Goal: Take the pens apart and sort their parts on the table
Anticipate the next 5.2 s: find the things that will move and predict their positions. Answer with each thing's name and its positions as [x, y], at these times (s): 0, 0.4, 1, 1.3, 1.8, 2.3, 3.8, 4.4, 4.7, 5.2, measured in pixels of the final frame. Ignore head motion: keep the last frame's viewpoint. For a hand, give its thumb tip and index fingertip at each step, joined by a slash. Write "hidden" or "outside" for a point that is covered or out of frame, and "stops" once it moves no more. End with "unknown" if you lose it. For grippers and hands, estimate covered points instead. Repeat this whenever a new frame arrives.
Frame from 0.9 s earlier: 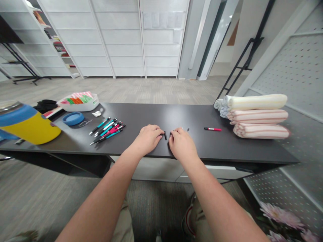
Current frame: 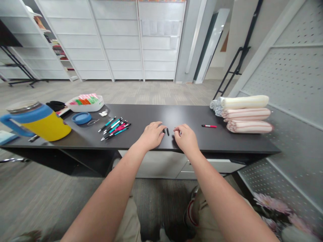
red pen with black grip: [118, 129] [118, 129] [121, 128] [123, 128] [125, 127] [137, 125] [160, 138] [160, 138] [159, 137] [154, 136]
left hand: [163, 134]/[166, 128] [162, 134]/[164, 126] [131, 125]/[131, 125] [121, 132]/[119, 131] [122, 130]/[121, 130] [134, 129]/[134, 127] [155, 140]/[156, 139] [154, 139]/[155, 138] [155, 139]/[155, 137] [152, 133]/[149, 131]
right hand: [178, 131]/[174, 132] [180, 131]/[176, 132] [184, 129]/[180, 130] [184, 130]/[180, 130] [184, 130]/[179, 130] [175, 135]/[171, 135] [166, 139]/[166, 138] [167, 137]/[168, 141] [168, 136]/[169, 142] [165, 141]/[164, 139]

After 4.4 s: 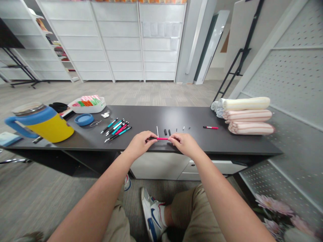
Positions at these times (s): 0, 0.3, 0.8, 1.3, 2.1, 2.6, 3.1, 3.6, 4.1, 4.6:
red pen with black grip: [161, 139] [161, 139] [156, 138] [159, 134] [160, 132] [160, 132] [160, 131] [162, 129] stops
left hand: [157, 140]/[158, 139] [157, 141]/[157, 138] [154, 134]/[152, 133] [155, 129]/[153, 128] [153, 126]/[148, 131] [152, 126]/[150, 129] [151, 126]/[149, 128] [153, 126]/[149, 132] [154, 128]/[152, 123] [154, 128]/[153, 126]
right hand: [169, 139]/[170, 142] [170, 138]/[171, 144] [167, 142]/[166, 141] [169, 140]/[169, 144] [171, 139]/[171, 143] [171, 138]/[171, 142] [171, 137]/[170, 140] [175, 133]/[174, 133] [175, 133]/[174, 134] [177, 132]/[176, 134]

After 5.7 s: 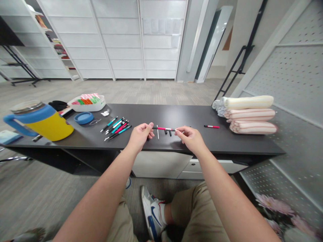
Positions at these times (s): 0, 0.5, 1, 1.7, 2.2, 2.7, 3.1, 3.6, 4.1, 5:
small pen push button: hidden hidden [177, 130] [182, 124] [184, 121] stops
left hand: [153, 123]/[152, 131] [152, 122]/[153, 132] [155, 126]/[155, 127] [154, 126]/[153, 127] [155, 126]/[154, 128] [155, 126]/[154, 128] [154, 126]/[153, 126] [153, 126]/[155, 124] [151, 122]/[153, 125] [159, 134]/[158, 131]
right hand: [176, 132]/[175, 133] [176, 132]/[175, 132] [177, 131]/[176, 131] [194, 118]/[193, 118] [188, 121]/[187, 121] [188, 117]/[187, 116] [165, 132]/[162, 135] [169, 130]/[166, 136] [169, 131]/[166, 136] [167, 129]/[167, 138]

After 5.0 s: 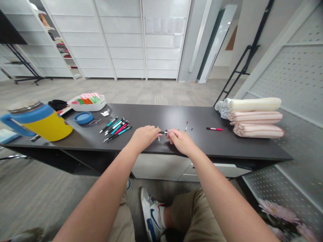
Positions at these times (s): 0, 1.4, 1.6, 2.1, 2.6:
small metal pen tip: hidden [168, 134] [174, 134] [195, 130] [192, 128]
right hand: [168, 131]/[168, 140] [167, 135]/[167, 133] [176, 135]/[175, 134] [198, 132]/[196, 132] [196, 131]/[195, 127]

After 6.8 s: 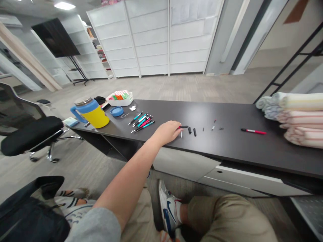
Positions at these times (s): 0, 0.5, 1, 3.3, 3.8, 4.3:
red pen with black grip: [181, 127] [185, 129] [186, 132] [180, 126] [181, 125] [183, 128]
black pen grip sleeve: hidden hidden hidden hidden [200, 123] [196, 130]
left hand: [183, 130]/[182, 128] [184, 133]/[184, 130] [187, 134]/[181, 132] [186, 127]/[174, 129] [184, 127]/[177, 129] [182, 131]/[182, 129]

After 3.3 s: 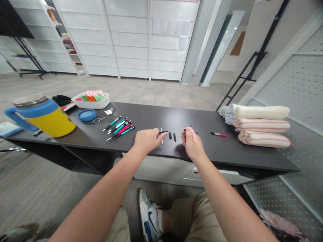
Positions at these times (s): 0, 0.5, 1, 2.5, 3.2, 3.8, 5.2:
black pen grip sleeve: hidden [179, 129] [175, 136] [174, 137] [177, 139] [176, 140] [175, 138]
left hand: [166, 134]/[155, 136] [164, 134]/[157, 136] [163, 138]/[162, 135] [162, 138]/[163, 136] [163, 138]/[162, 137] [162, 139]/[166, 136] [161, 137]/[160, 137]

